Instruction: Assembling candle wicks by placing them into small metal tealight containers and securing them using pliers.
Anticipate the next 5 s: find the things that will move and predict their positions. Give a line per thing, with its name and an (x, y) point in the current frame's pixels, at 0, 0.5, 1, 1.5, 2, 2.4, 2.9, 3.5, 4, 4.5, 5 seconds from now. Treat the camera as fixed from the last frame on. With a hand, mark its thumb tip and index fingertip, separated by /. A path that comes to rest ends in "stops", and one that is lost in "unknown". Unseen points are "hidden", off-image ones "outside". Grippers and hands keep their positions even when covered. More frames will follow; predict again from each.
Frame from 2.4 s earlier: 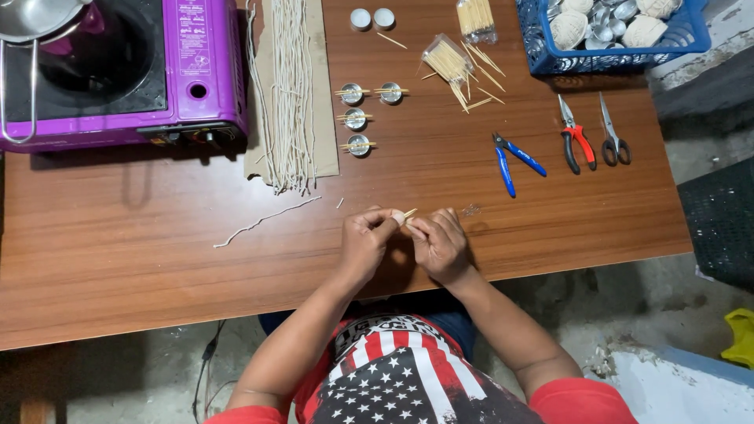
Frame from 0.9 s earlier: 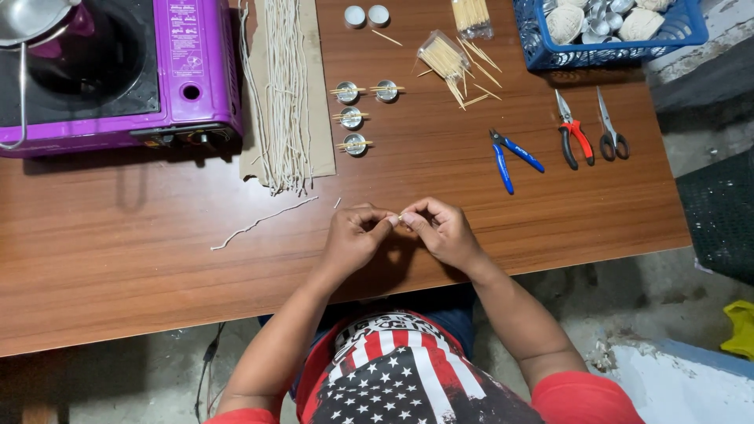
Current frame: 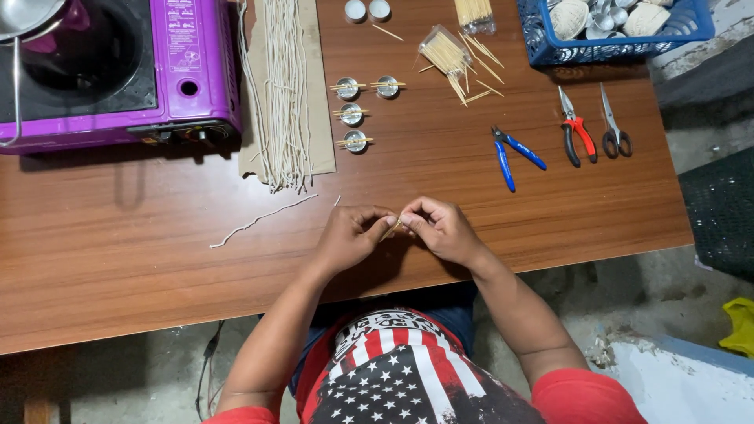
wire-bound pair of toothpicks: (394, 226) (392, 226) (385, 238) (394, 222) (394, 223) (395, 222) (383, 205) (382, 207) (376, 203) (391, 211) (390, 209)
left hand: (394, 222)/(401, 220) (395, 222)/(396, 223) (392, 229)/(395, 229) (392, 229)/(394, 220) (394, 226)/(394, 218) (403, 231)/(405, 227) (381, 209)/(383, 211) (380, 210)/(383, 217) (375, 206)/(378, 212) (387, 213)/(389, 213) (387, 212)/(388, 211)
right hand: (404, 218)/(402, 222) (402, 217)/(400, 222) (395, 221)/(393, 227) (403, 211)/(400, 215) (403, 213)/(401, 219) (400, 216)/(398, 218) (406, 218)/(401, 218) (407, 218)/(401, 218) (412, 226)/(404, 223) (402, 206)/(402, 209) (401, 210)/(398, 200)

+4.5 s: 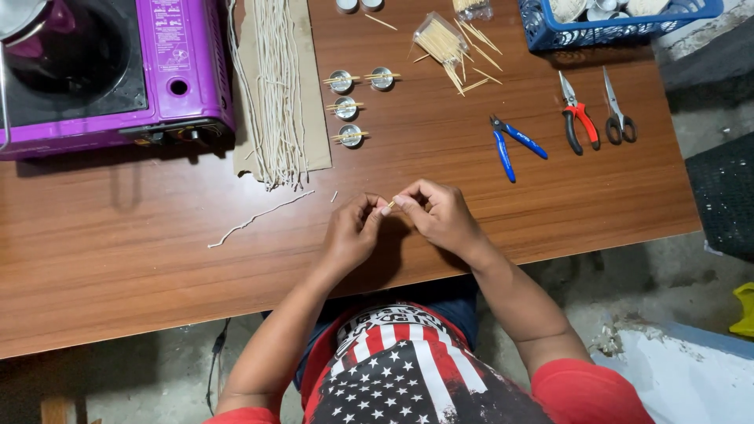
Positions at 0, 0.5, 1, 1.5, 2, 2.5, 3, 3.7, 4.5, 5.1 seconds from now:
wire-bound pair of toothpicks: (388, 206) (387, 204) (375, 194) (379, 196) (378, 194) (377, 195) (378, 195) (378, 195) (374, 190) (370, 195)
blue-handled wire cutters: (509, 140) (509, 140) (509, 140) (509, 140) (511, 135) (426, 228) (399, 234) (395, 232) (408, 219) (495, 169)
thin copper wire coil: hidden hidden hidden hidden (464, 205) (464, 205) (464, 205) (464, 205) (464, 205) (484, 196)
left hand: (385, 208)/(387, 208) (384, 207)/(385, 206) (371, 196)/(377, 196) (374, 197)/(375, 197) (375, 197)/(375, 196) (376, 198)/(377, 198) (377, 198)/(378, 197) (378, 196)/(379, 196) (371, 192)/(373, 192) (369, 199)/(371, 200)
right hand: (399, 201)/(399, 204) (398, 205)/(395, 195) (406, 215)/(399, 212) (411, 206)/(406, 192) (498, 153)/(526, 123) (437, 232)/(410, 225) (405, 235)/(386, 229) (402, 229)/(384, 225) (412, 222)/(399, 216) (495, 189)/(485, 151)

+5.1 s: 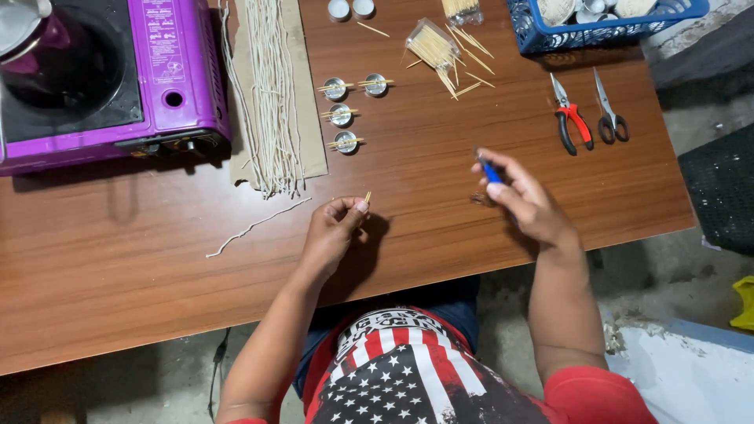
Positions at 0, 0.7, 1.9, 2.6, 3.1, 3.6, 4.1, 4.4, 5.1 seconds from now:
wire-bound pair of toothpicks: (366, 200) (379, 211) (382, 219) (387, 217) (387, 213) (377, 213) (376, 216) (378, 216) (386, 212)
blue-handled wire cutters: (489, 171) (510, 153) stops
left hand: (366, 205)/(368, 205) (378, 213)/(379, 214) (373, 224)/(376, 222) (376, 222)/(377, 218) (375, 221)/(377, 214) (382, 218)/(386, 219) (382, 214)/(385, 220) (381, 218)/(383, 225) (374, 217)/(375, 214)
right hand: (490, 191)/(479, 153) (479, 163)/(479, 152) (396, 219)/(392, 219) (396, 218)/(392, 217) (396, 214)/(392, 214) (396, 211)/(394, 212) (395, 217)/(395, 217) (400, 215)/(399, 215) (400, 208)/(398, 208)

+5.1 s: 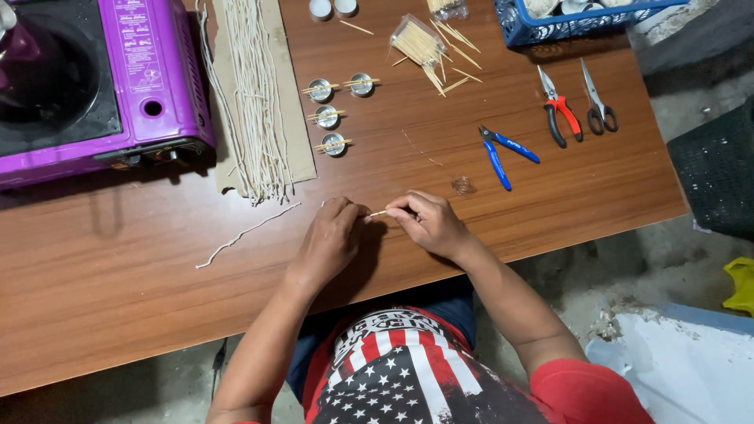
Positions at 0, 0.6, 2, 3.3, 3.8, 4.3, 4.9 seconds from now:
wire-bound pair of toothpicks: (376, 214) (365, 203) (360, 207) (365, 213) (366, 213) (368, 215) (373, 240)
red and black needle-nose pliers: (556, 104) (557, 103) (398, 229) (402, 231) (401, 231) (403, 234) (404, 243)
left hand: (364, 220)/(366, 217) (359, 211)/(359, 207) (355, 212)/(357, 207) (359, 218)/(362, 214) (361, 217)/(363, 216) (363, 219)/(364, 218) (369, 244)/(369, 248)
right hand: (390, 210)/(388, 210) (536, 119)/(562, 122) (399, 255)/(415, 247) (407, 242)/(420, 247) (405, 249)/(420, 248) (409, 249)/(425, 251) (409, 263)/(423, 255)

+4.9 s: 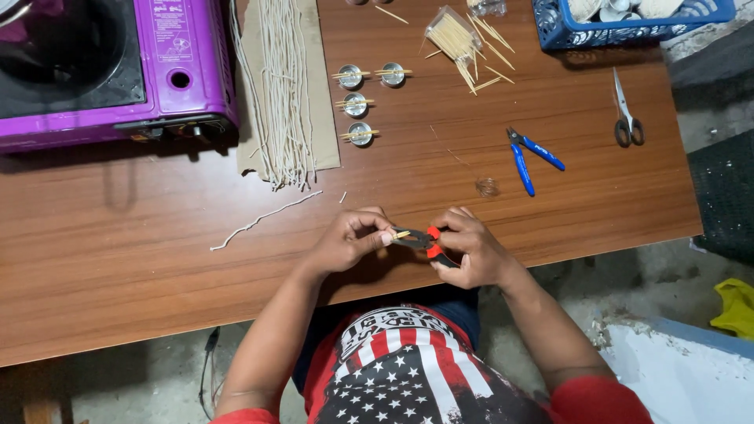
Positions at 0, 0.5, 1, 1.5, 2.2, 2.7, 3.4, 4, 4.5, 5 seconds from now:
wire-bound pair of toothpicks: (398, 236) (398, 254) (398, 253) (397, 253) (398, 252) (399, 253) (397, 250) (401, 251) (402, 237) (404, 235)
left hand: (394, 239)/(393, 244) (394, 258)/(394, 260) (396, 259)/(395, 260) (394, 258)/(394, 259) (395, 258)/(394, 260) (396, 258)/(395, 260) (394, 256)/(393, 259) (396, 258)/(398, 261) (396, 242)/(397, 241) (397, 238)/(400, 237)

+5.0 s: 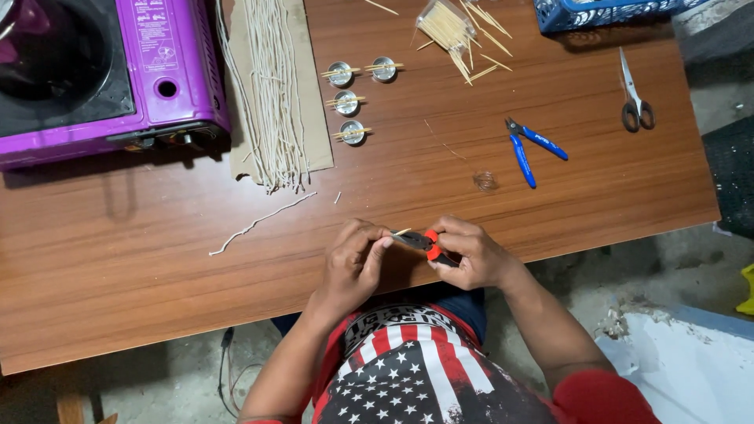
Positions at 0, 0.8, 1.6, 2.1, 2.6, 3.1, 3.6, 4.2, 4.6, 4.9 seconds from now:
wire-bound pair of toothpicks: (396, 234) (391, 212) (391, 189) stops
red and black needle-nose pliers: (432, 244) (424, 234) (416, 220) (420, 223) (422, 223) (419, 221) stops
left hand: (389, 238)/(392, 236) (383, 218)/(384, 217) (384, 193)/(385, 194) (385, 196)/(387, 196) (387, 198)/(388, 198) (388, 198)/(387, 197) (389, 195)/(388, 196) stops
right hand: (429, 261)/(446, 260) (421, 255)/(439, 251) (419, 239)/(431, 237) (424, 245)/(434, 239) (428, 244)/(437, 239) (427, 244)/(438, 240) (425, 244)/(435, 237) stops

